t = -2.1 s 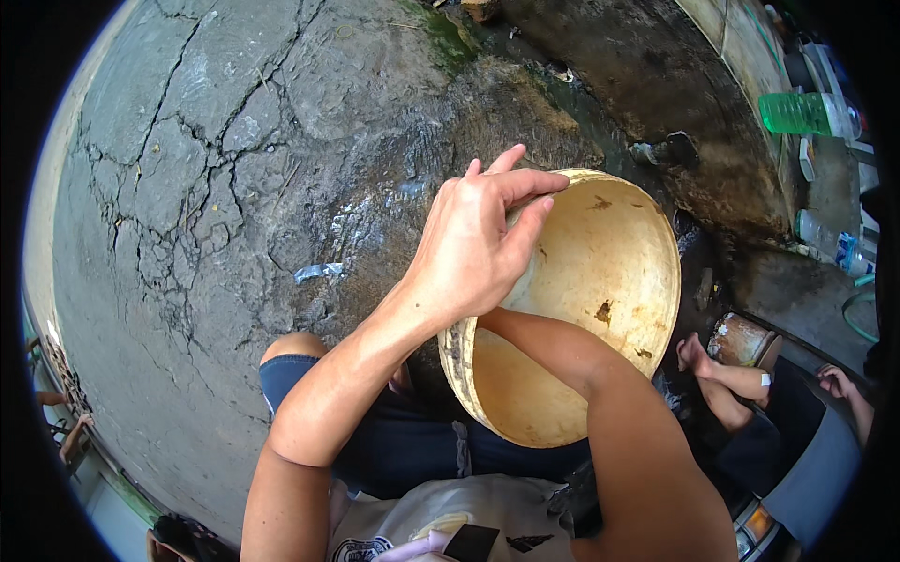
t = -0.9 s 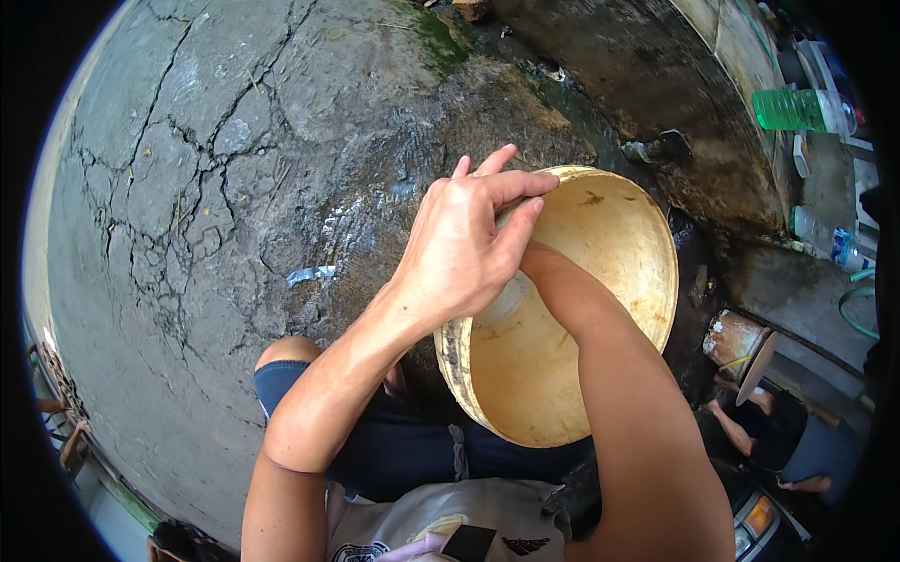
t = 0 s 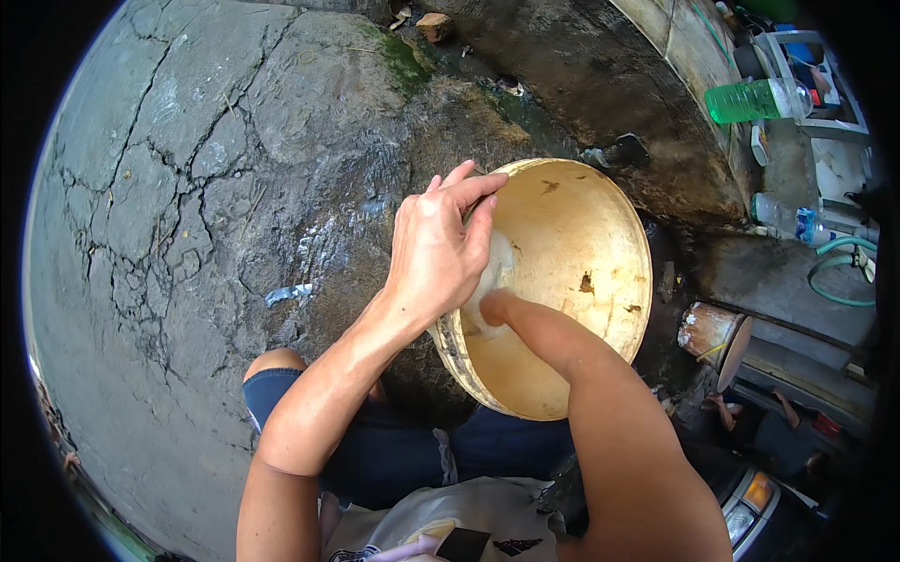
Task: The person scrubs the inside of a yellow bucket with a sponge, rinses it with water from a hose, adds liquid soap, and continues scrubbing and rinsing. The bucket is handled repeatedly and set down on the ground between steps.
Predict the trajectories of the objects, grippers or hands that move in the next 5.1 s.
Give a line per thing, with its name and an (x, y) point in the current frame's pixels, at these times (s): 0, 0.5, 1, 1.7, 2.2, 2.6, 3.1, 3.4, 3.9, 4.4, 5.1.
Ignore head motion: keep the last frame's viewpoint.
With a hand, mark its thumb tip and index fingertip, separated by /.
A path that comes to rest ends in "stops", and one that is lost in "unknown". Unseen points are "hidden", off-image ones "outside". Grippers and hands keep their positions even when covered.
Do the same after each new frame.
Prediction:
yellow plastic bucket: (541, 288) (519, 252) (542, 224) (587, 259) (571, 262) (573, 256) (567, 250) (568, 253) (564, 247) (560, 236) (552, 247)
yellow sponge: hidden (434, 154) (402, 270) hidden hidden hidden hidden hidden (620, 180) (558, 168) hidden
left hand: (483, 202)/(494, 178) (426, 193)/(412, 149) (466, 127)/(475, 90) (573, 209)/(601, 177) (581, 208)/(605, 179) (584, 213)/(610, 185) (576, 188)/(593, 158) (574, 200)/(595, 169) (563, 193)/(583, 160) (541, 178)/(560, 139) (519, 197)/(544, 163)
right hand: (486, 301)/(485, 292) (436, 152)/(422, 150) (408, 283)/(409, 271) (545, 300)/(542, 290) (522, 308)/(526, 301) (452, 288)/(447, 272) (595, 258)/(596, 246) (487, 216)/(459, 212) (626, 166)/(612, 137) (589, 155)/(570, 140) (478, 185)/(475, 171)

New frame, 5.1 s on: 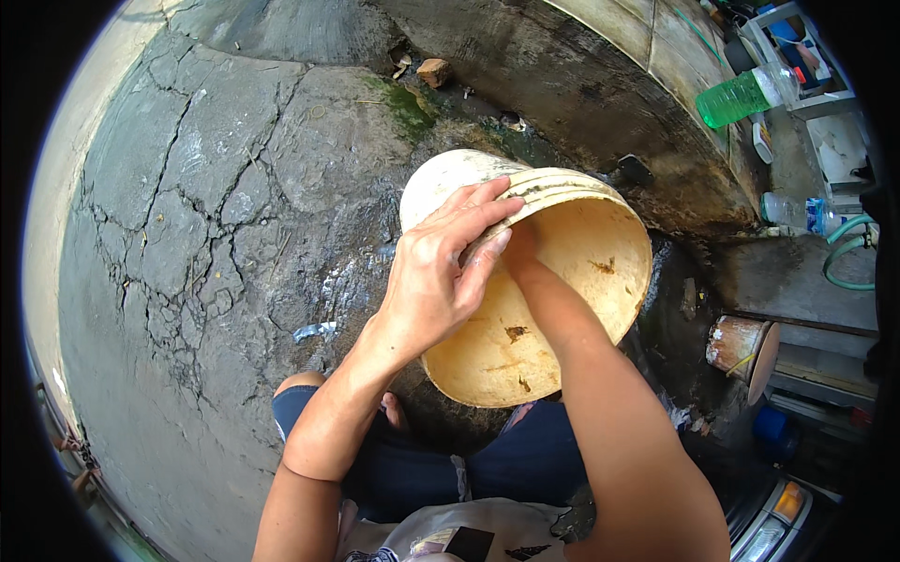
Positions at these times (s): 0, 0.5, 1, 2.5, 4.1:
yellow plastic bucket: (527, 277) (509, 252) (503, 238) (503, 237) (492, 244)
left hand: (493, 235)/(513, 201) (429, 175)/(434, 154) (450, 162)/(451, 145) (456, 161)/(455, 146) (457, 160)/(459, 145)
right hand: (487, 223)/(483, 210) (416, 287)/(408, 281) (456, 308)/(448, 305) (473, 276)/(462, 269) (477, 307)/(471, 299)

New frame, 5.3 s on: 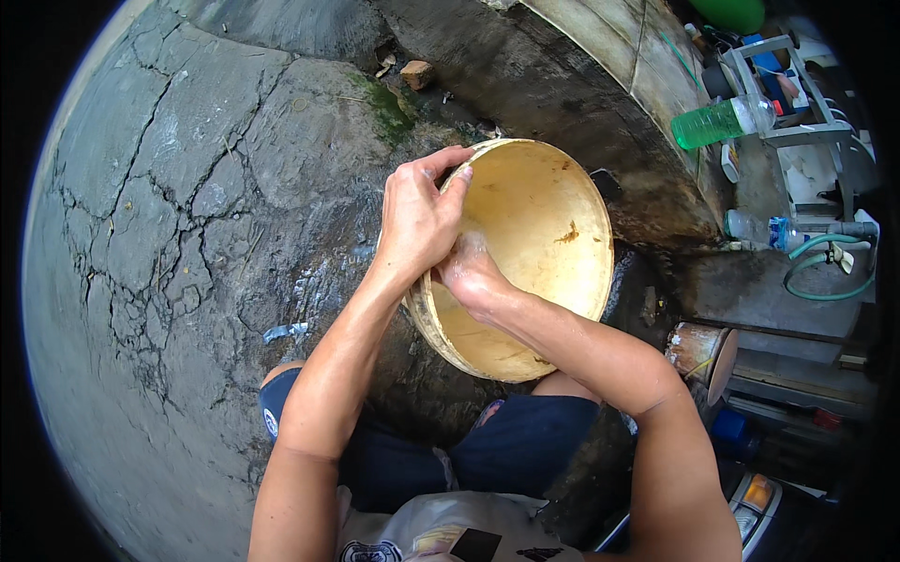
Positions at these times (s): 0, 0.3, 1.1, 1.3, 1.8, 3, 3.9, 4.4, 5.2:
yellow plastic bucket: (509, 259) (512, 258) (517, 261) (517, 271) (536, 261) (562, 252) stops
yellow sponge: hidden (516, 346) (519, 350) (519, 351) hidden (728, 293) (722, 200) (715, 166) (715, 166)
left hand: (463, 172)/(461, 157) (467, 173)/(463, 158) (468, 174)/(467, 162) (484, 183)/(486, 165) (486, 188)/(484, 172) (475, 400)/(440, 361) (832, 273)/(829, 266) (749, 298)/(732, 307) (708, 267)/(702, 275)
right hand: (428, 262)/(419, 264) (521, 332)/(519, 330) (437, 240)/(431, 243) (518, 336)/(521, 334) (444, 265)/(437, 267) (736, 295)/(730, 284) (718, 299)/(702, 296) (665, 255)/(663, 256) (718, 270)/(709, 270)

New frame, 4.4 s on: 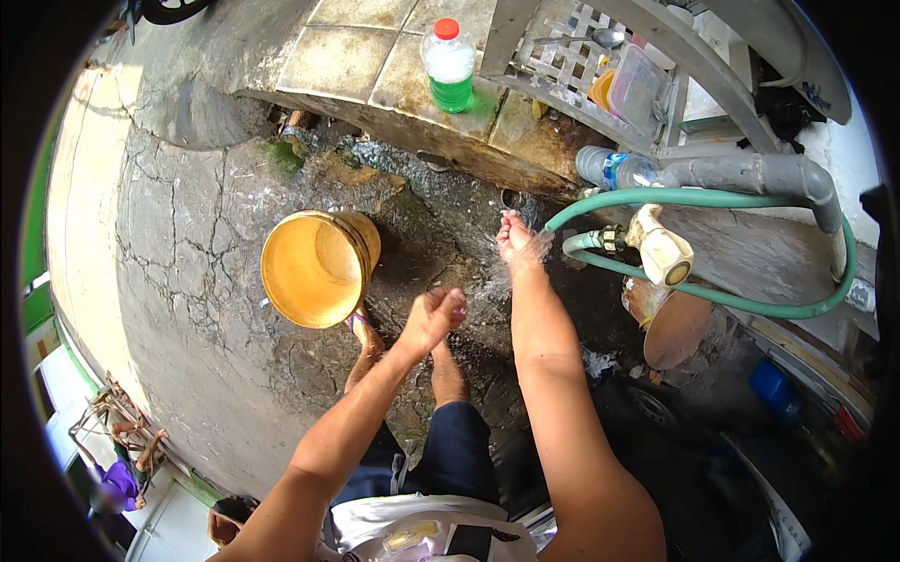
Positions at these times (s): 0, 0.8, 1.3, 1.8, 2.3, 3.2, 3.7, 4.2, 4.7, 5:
yellow plastic bucket: (319, 267) (319, 267) (319, 267) (357, 295) (345, 333) (477, 256) (501, 267) (489, 267) (506, 291) (507, 293)
left hand: (463, 287)/(468, 290) (522, 230)/(526, 237) (346, 320)/(346, 315) (267, 295)/(250, 276) (235, 407)/(247, 390) (317, 418)/(316, 413) (323, 412)/(323, 409) (329, 409)/(327, 406) stops
right hand: (508, 212)/(505, 214) (543, 232)/(531, 232) (360, 313)/(347, 297) (440, 249)/(441, 261) (449, 288)/(433, 291) (453, 312)/(457, 309) (498, 254)/(491, 252) (518, 313)/(515, 313) (484, 263)/(499, 253) (485, 306)/(487, 280)

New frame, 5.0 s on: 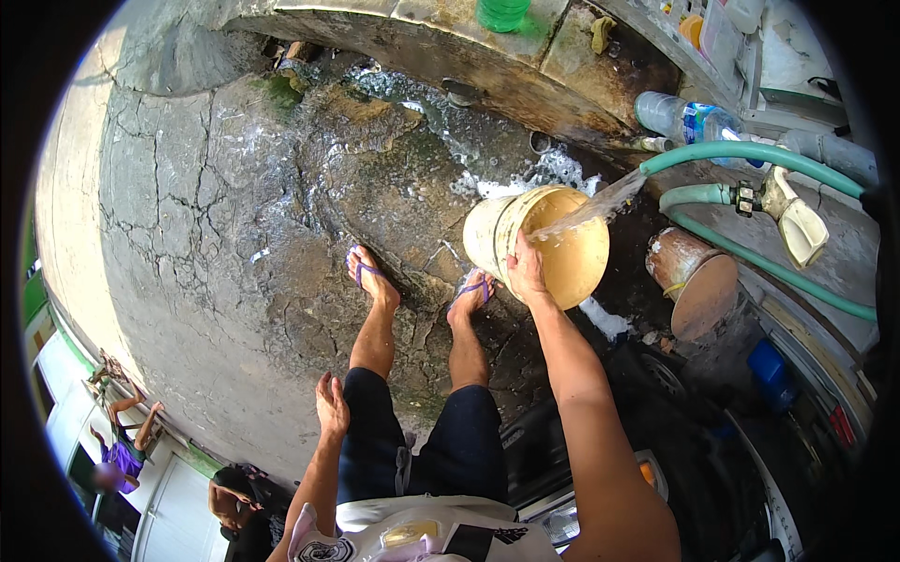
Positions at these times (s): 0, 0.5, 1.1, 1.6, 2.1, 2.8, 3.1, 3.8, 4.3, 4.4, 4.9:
yellow plastic bucket: (539, 246) (540, 243) (540, 238) (542, 248) (547, 245) (540, 238) (540, 233) (537, 238) (535, 240) (535, 239) (533, 228)
left hand: (335, 378)/(327, 372) (338, 378)/(331, 372) (340, 379)/(334, 372) (403, 322)/(402, 310) (553, 198)/(559, 202) (451, 250)/(451, 244) (314, 342)/(315, 338) (333, 365)/(331, 361) (336, 371)/(336, 368) stops
right hand: (515, 260)/(517, 231) (534, 225)/(537, 215) (571, 297)/(564, 293) (517, 245)/(521, 223) (522, 288)/(519, 268) (518, 226)/(529, 219) (507, 278)/(507, 270) (551, 197)/(542, 203) (518, 239)/(526, 225) (527, 222)/(536, 211) (556, 295)/(545, 286)

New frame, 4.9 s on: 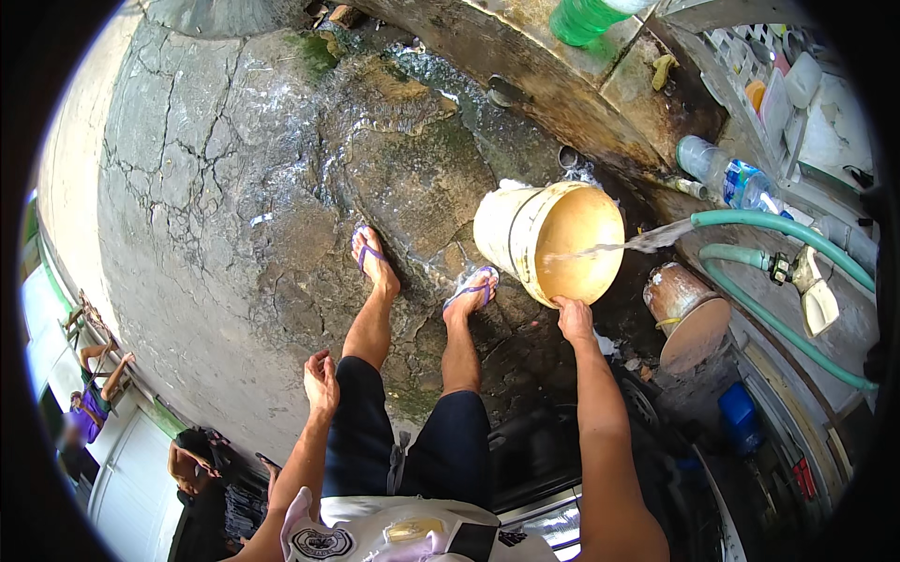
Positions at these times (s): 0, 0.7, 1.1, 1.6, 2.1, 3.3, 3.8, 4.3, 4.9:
yellow plastic bucket: (550, 242) (549, 245) (549, 246) (549, 246) (550, 238) (445, 252) (335, 260) (477, 256) (550, 233)
left hand: (327, 357)/(325, 353) (330, 358)/(328, 354) (329, 356)/(328, 353) (325, 353)/(324, 350) (323, 354)/(323, 350) (320, 269)/(317, 249) (339, 466)/(245, 383) (310, 326)/(289, 307) (619, 218)/(619, 224)
right hand: (561, 312)/(551, 301) (561, 241)/(559, 232) (564, 245)/(559, 231) (582, 220)/(579, 209) (550, 304)/(538, 286) (572, 289)/(548, 267) (513, 267)/(479, 247) (466, 296)/(475, 290) (545, 302)/(543, 300)

